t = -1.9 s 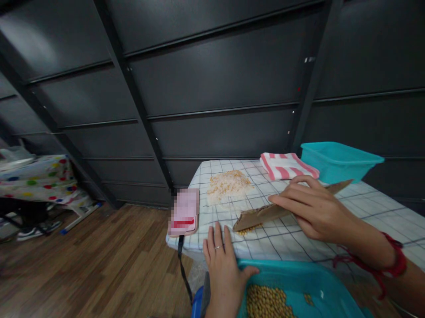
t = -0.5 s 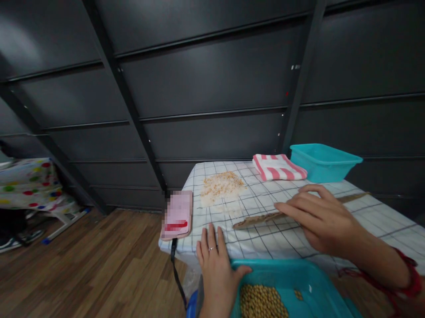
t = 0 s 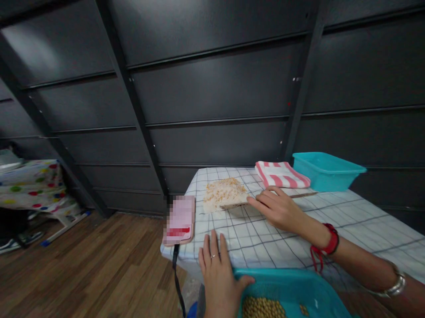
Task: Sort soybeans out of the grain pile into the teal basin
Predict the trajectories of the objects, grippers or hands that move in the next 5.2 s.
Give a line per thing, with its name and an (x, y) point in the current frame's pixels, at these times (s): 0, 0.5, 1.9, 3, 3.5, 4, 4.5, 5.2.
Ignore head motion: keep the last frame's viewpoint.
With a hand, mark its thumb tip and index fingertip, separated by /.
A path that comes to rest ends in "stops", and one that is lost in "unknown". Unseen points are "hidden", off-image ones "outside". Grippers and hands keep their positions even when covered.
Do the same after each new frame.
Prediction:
brown cardboard strip: (256, 201) (245, 177) (254, 187) (257, 193) (259, 193) (262, 202) (265, 206) (268, 209)
right hand: (262, 204)/(248, 201) (251, 175)/(239, 174) (261, 183)/(247, 180) (263, 182)/(249, 182) (264, 183)/(250, 182) (269, 192)/(253, 192) (276, 197)/(257, 196) (278, 202)/(257, 199)

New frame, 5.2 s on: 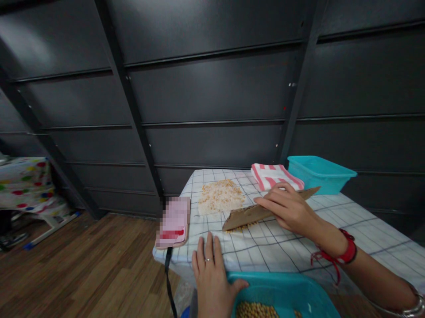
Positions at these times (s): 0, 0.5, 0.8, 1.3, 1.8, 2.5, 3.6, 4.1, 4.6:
brown cardboard strip: (262, 212) (268, 211) (268, 212) (268, 210) (254, 199) (269, 214) (277, 232) (302, 271) (313, 267)
right hand: (272, 205)/(252, 202) (279, 203)/(258, 200) (276, 205)/(258, 202) (280, 201)/(262, 198) (258, 189)/(246, 188) (277, 206)/(261, 204) (288, 226)/(270, 224) (339, 283)/(302, 274) unknown

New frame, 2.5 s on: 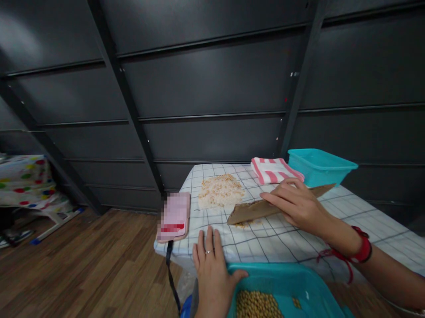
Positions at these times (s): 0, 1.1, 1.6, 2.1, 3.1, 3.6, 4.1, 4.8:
brown cardboard strip: (269, 207) (277, 225) (302, 263) (314, 259) (337, 252) (266, 186) (249, 174) (244, 182)
right hand: (278, 199)/(261, 197) (289, 219)/(270, 217) (341, 274)/(302, 266) unknown

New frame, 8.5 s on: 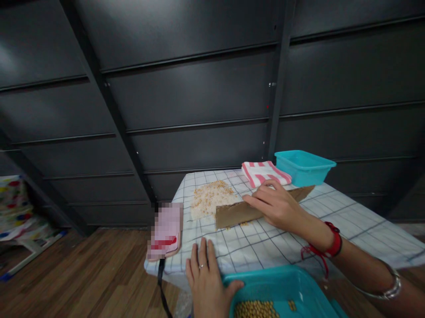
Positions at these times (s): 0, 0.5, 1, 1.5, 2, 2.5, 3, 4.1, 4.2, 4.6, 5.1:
brown cardboard strip: (254, 210) (250, 212) (250, 214) (271, 243) (281, 241) (257, 198) (280, 204) (284, 245) (287, 247) (253, 199) (237, 204)
right hand: (258, 200)/(243, 199) (252, 205)/(238, 204) (256, 206)/(241, 207) (282, 236)/(263, 237) (296, 232)/(273, 229) (254, 186)/(245, 183) (282, 192)/(268, 190) (300, 227)/(278, 234) (303, 227)/(281, 234) (253, 191)/(243, 190) (235, 199)/(228, 198)

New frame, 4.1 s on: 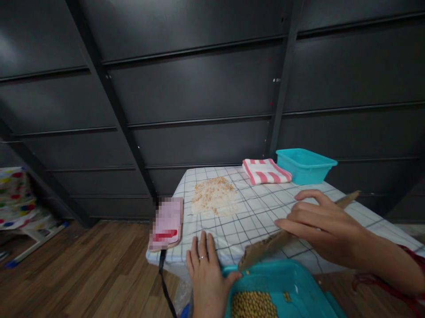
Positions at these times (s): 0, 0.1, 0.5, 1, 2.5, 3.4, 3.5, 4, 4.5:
brown cardboard strip: (284, 238) (286, 240) (255, 194) (238, 198) (242, 214) (251, 222) (254, 226) (283, 226) (265, 200)
left hand: (226, 268)/(210, 235) (226, 268)/(210, 235) (227, 270)/(209, 235) (226, 268)/(208, 236) (227, 267)/(201, 233) (226, 266)/(201, 234) (227, 266)/(201, 233) (226, 267)/(201, 234) (227, 269)/(206, 235)
right hand: (300, 220)/(278, 227) (303, 221)/(282, 227) (254, 186)/(244, 185) (236, 193)/(229, 192) (247, 210)/(237, 209) (260, 216)/(245, 218) (266, 217)/(251, 221) (301, 214)/(280, 220) (266, 193)/(254, 190)

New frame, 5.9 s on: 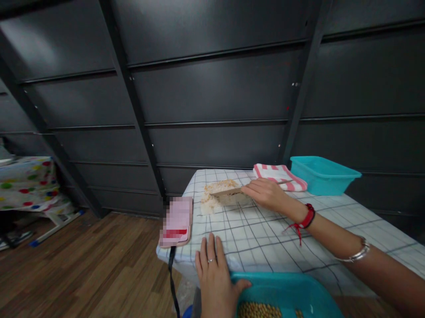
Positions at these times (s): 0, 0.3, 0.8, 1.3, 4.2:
brown cardboard strip: (242, 190) (240, 188) (241, 184) (236, 176) (198, 189)
right hand: (248, 191)/(242, 192) (249, 185)/(240, 186) (248, 181)/(236, 178) (241, 171)/(232, 170) (202, 178)/(201, 183)

